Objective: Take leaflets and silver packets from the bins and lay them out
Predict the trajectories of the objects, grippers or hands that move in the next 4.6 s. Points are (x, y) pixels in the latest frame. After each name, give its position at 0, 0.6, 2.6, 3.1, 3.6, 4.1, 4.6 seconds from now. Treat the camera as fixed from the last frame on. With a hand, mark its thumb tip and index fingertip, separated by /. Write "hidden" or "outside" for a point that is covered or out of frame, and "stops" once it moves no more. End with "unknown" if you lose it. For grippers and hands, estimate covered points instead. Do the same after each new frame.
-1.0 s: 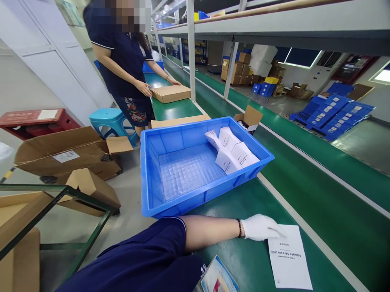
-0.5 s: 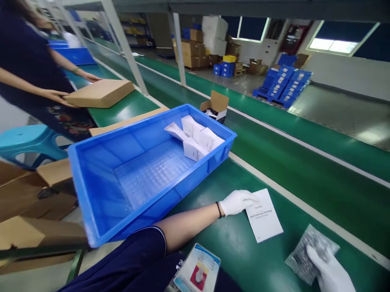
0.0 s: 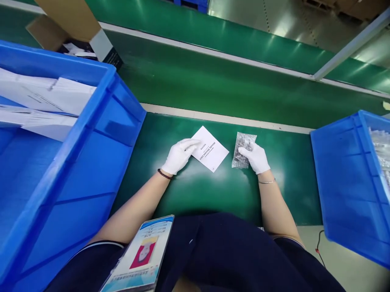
single white leaflet: (209, 148) (202, 146) (202, 153) (202, 151) (198, 151) (171, 116) (221, 72)
silver packet: (243, 150) (239, 153) hidden (187, 93) (175, 69) (188, 64) hidden
left hand: (194, 145)/(200, 143) (186, 142)/(190, 131) (189, 147)/(194, 144) (189, 142)/(195, 140) (187, 139)/(195, 137) (162, 124)/(168, 115) (181, 133)/(184, 124)

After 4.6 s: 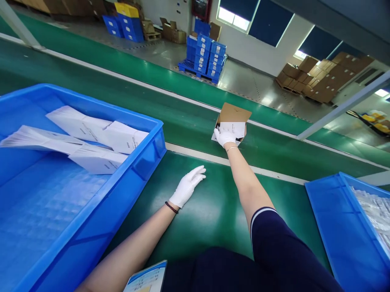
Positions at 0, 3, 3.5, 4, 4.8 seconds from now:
single white leaflet: (233, 130) hidden hidden hidden (356, 184)
stack of white leaflets: (40, 140) (67, 136) (77, 146) outside (195, 216)
left hand: (202, 174)/(203, 166) (1, 157)/(36, 134) (25, 151)/(29, 151) unknown

